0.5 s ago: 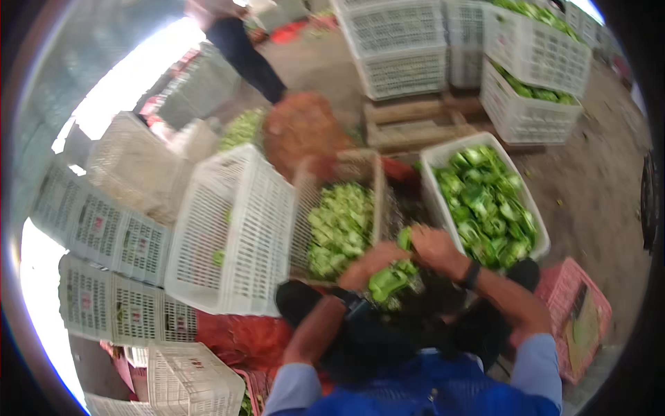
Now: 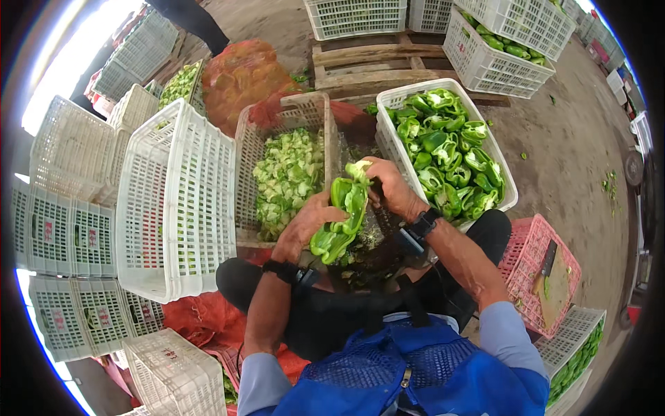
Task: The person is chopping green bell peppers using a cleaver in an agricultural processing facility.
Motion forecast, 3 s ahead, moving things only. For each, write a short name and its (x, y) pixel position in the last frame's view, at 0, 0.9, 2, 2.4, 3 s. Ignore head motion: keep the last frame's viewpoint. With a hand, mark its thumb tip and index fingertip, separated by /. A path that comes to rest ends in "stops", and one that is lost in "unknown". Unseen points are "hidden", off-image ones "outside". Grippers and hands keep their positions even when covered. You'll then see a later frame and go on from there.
bunch of green bell pepper pieces: (342, 220) (339, 204) (350, 205) (338, 215) (351, 232)
cleaver with dark blade: (547, 263) (562, 257) (393, 206) (371, 212) (374, 182)
left hand: (346, 216)/(357, 201) (338, 187)/(340, 181) (354, 192)/(361, 191) (334, 192)/(343, 191) (356, 214)/(369, 212)
right hand: (369, 177)/(360, 174) (541, 235)/(543, 239) (408, 238)/(410, 227) (388, 242)/(397, 232) (382, 212)/(393, 205)

